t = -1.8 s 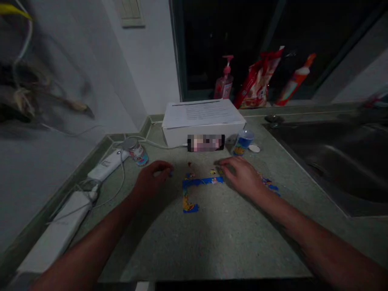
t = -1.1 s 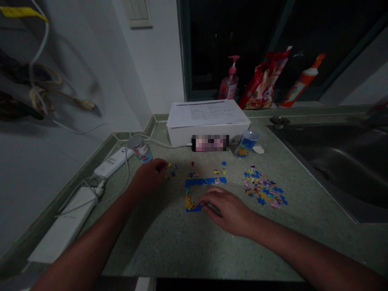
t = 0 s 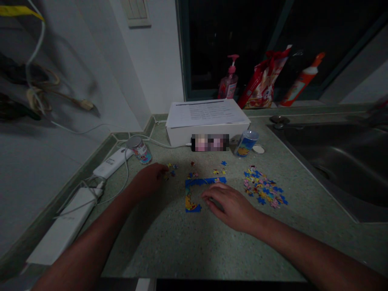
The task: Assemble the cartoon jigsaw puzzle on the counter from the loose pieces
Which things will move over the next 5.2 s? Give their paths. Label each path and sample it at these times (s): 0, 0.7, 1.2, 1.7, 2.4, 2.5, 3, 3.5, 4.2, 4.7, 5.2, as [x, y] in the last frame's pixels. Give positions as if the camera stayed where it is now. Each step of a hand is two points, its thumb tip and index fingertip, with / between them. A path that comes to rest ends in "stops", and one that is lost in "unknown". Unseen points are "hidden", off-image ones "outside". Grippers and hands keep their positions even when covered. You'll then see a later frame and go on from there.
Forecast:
left hand: [161, 174]/[168, 172] [164, 180]/[169, 178] [162, 171]/[166, 168] [165, 169]/[170, 163] [167, 170]/[171, 165] [168, 170]/[172, 165] [167, 169]/[171, 165] [169, 170]/[172, 168] [172, 177]/[175, 173] [169, 177]/[178, 175] [171, 176]/[177, 176]

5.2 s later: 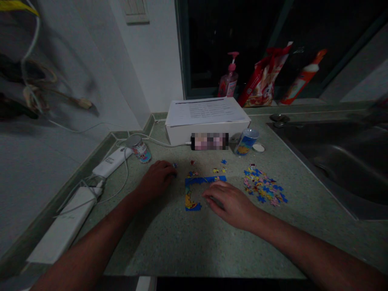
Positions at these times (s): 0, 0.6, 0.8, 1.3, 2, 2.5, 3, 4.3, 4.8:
left hand: [170, 175]/[177, 175] [174, 178]/[174, 175] [174, 178]/[176, 175] [173, 179]/[178, 176] [166, 169]/[169, 168] [167, 170]/[170, 169] [171, 173]/[175, 172] stops

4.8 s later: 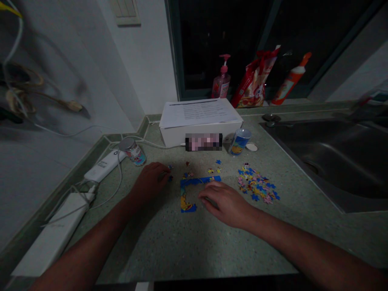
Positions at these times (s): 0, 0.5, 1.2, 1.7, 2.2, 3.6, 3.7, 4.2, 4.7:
left hand: [167, 174]/[171, 174] [173, 181]/[184, 176] [177, 187]/[192, 177] [174, 183]/[183, 177] [174, 182]/[182, 177] [171, 179]/[170, 177] [171, 180]/[171, 177] [169, 181]/[171, 179] [168, 181]/[171, 174]

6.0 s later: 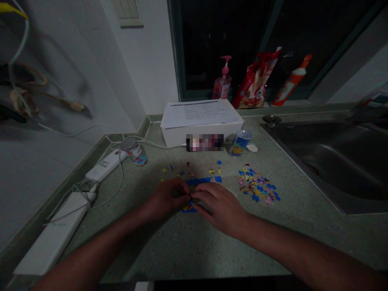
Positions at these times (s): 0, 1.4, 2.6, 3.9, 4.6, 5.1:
dark blue puzzle piece: [191, 198] [199, 205] stops
left hand: [189, 198]/[187, 196] [189, 206]/[186, 208] stops
right hand: [195, 205]/[191, 199] [203, 210]/[200, 207] stops

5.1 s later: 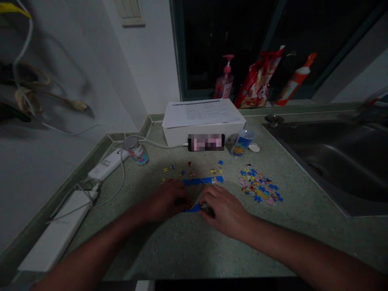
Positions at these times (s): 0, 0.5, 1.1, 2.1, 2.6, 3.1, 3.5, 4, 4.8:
left hand: [190, 206]/[188, 208] [190, 207]/[187, 208] [170, 168]/[168, 172] [165, 165]/[165, 168] stops
right hand: [202, 211]/[202, 207] [203, 209]/[201, 207] [214, 185]/[209, 186] [212, 188]/[208, 188] [212, 189]/[208, 189] [210, 181]/[207, 180] [193, 166]/[196, 166] [189, 165]/[192, 164] [193, 166]/[191, 165]

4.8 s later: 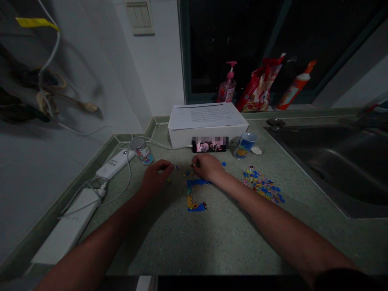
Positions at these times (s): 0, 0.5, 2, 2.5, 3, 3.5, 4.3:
dark red puzzle piece: [193, 165] [190, 169] [195, 184] [196, 183] [205, 201] [207, 205] [207, 206]
left hand: [172, 166]/[172, 170] [177, 170]/[176, 172] [193, 183]/[192, 188] [193, 182]/[192, 187] [187, 177]/[186, 180] stops
right hand: [196, 166]/[194, 165] [194, 168]/[191, 167] [199, 188]/[195, 181] [200, 188]/[196, 183] [210, 202]/[206, 198] [213, 208]/[208, 204] [214, 209]/[208, 204]

